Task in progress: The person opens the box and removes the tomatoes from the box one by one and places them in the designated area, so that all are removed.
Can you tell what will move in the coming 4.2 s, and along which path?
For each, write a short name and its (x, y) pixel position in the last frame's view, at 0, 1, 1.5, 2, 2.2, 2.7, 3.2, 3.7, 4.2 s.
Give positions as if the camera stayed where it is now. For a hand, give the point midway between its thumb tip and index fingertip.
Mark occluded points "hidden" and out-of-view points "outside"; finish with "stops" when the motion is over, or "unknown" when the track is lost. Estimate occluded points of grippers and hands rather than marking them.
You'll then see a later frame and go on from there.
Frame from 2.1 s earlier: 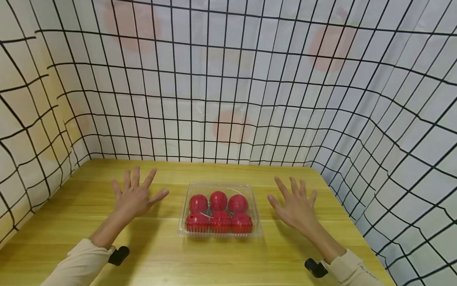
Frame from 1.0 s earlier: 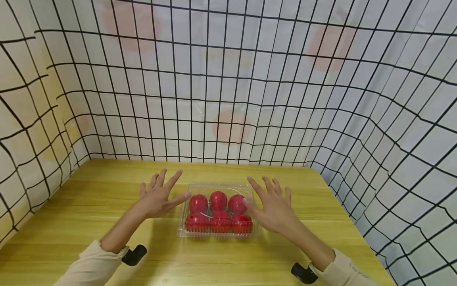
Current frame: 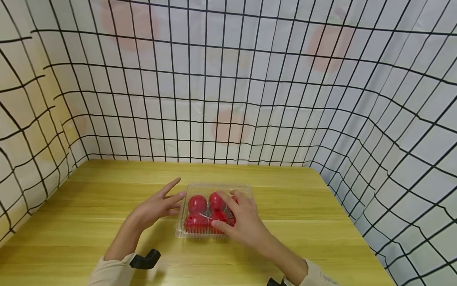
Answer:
left hand: (185, 186) (185, 196) (185, 198) stops
right hand: (218, 207) (197, 213) (193, 217) stops

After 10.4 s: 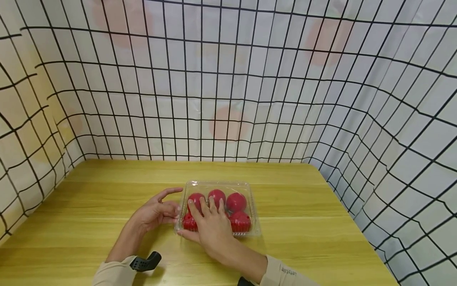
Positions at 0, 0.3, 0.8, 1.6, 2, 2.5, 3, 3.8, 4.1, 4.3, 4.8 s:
right hand: (187, 215) (188, 214) (187, 215) (194, 216) (209, 216) (229, 214) (237, 204) (253, 180) (255, 173) (255, 170) (256, 159)

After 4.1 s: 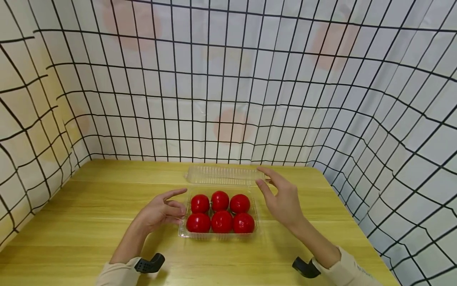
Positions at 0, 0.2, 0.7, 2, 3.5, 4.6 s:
right hand: (260, 175) (260, 172) (261, 162) (260, 161) (255, 175) (253, 179)

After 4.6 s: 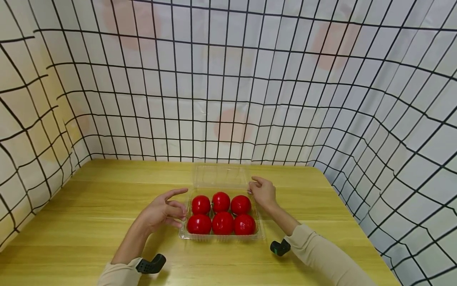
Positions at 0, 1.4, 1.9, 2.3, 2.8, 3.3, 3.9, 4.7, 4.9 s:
right hand: (254, 179) (240, 178) (219, 179) (208, 184) (202, 192) (201, 195) (201, 198) (200, 202) (200, 202)

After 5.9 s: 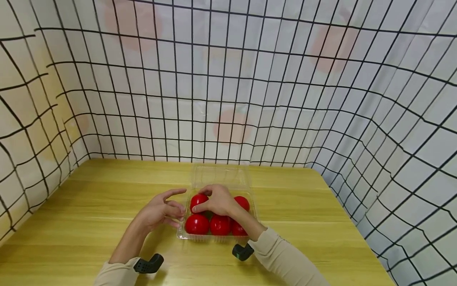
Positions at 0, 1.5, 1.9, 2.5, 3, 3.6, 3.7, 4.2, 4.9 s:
red tomato: (200, 203) (208, 187) (211, 188) (218, 188) (221, 187) (227, 190) (228, 190) (231, 193) (244, 196)
right hand: (199, 201) (207, 182) (210, 185) (214, 188) (218, 187) (226, 187) (227, 188) (229, 189) (243, 194)

